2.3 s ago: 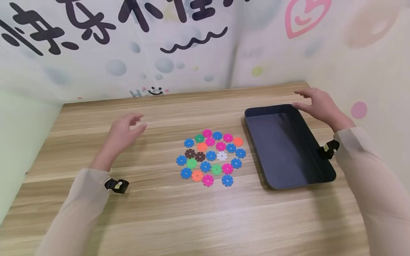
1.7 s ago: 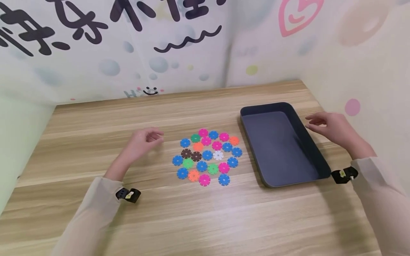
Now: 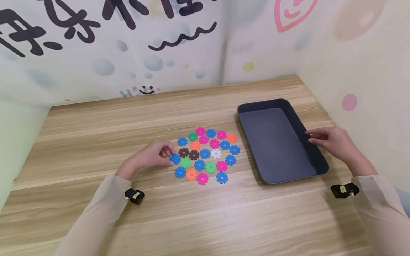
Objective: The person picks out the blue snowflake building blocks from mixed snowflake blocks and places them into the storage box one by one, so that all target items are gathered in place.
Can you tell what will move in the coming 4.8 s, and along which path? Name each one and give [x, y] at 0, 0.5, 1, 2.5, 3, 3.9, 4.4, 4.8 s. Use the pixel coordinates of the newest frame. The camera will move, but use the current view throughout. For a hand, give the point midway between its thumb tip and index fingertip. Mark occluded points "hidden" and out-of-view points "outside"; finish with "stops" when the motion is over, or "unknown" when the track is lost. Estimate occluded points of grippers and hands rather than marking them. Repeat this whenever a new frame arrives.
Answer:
blue snowflake block: [175, 159] [173, 159] [174, 159] [234, 161] [254, 158] [269, 158] [265, 165] [263, 166]
left hand: [174, 159] [173, 159] [172, 157] [232, 156] [254, 153] [270, 152] [267, 158] [265, 161]

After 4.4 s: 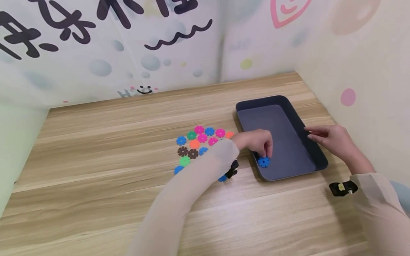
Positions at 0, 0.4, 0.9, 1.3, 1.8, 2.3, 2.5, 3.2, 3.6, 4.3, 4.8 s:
left hand: [266, 156] [264, 158] [266, 155] [264, 151] [242, 158] [223, 174] [222, 177] [221, 176] [221, 176] [222, 177] [224, 176]

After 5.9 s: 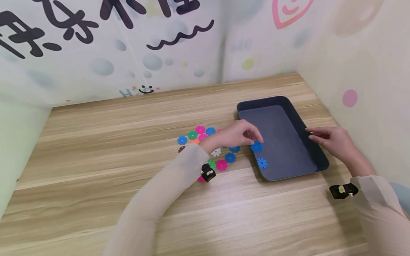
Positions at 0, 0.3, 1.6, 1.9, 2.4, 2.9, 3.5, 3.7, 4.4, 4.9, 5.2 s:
left hand: [258, 143] [265, 141] [258, 145] [258, 146] [261, 143] [253, 132] [235, 141] [234, 145] [235, 147] stops

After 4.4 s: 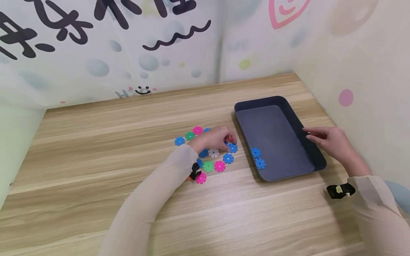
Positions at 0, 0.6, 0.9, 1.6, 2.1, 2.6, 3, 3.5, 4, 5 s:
blue snowflake block: [233, 148] [233, 148] [233, 148] [233, 148] [240, 142] [252, 138] [256, 140] [253, 142] stops
left hand: [233, 148] [233, 148] [234, 149] [234, 144] [241, 138] [253, 133] [258, 135] [254, 136] [252, 136] [256, 133]

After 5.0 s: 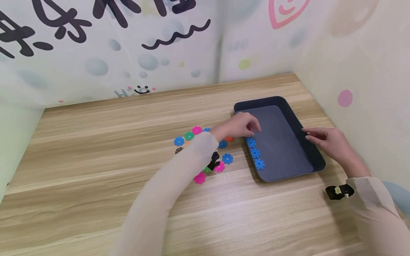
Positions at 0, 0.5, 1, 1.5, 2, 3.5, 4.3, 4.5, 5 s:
blue snowflake block: [227, 159] [227, 159] [227, 159] [227, 159] [228, 159] [228, 158] [229, 159] [231, 154] [243, 139]
left hand: [256, 133] [243, 134] [230, 149] [227, 156] [227, 157] [227, 158] [230, 154] [232, 149] [243, 134]

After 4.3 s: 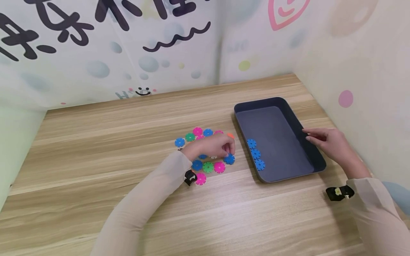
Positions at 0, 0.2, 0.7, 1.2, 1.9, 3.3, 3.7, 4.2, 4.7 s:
blue snowflake block: [229, 159] [231, 155] [243, 140] [248, 133] stops
left hand: [230, 155] [232, 150] [243, 135] [249, 128] [252, 129] [249, 128] [252, 126] [253, 125] [238, 130]

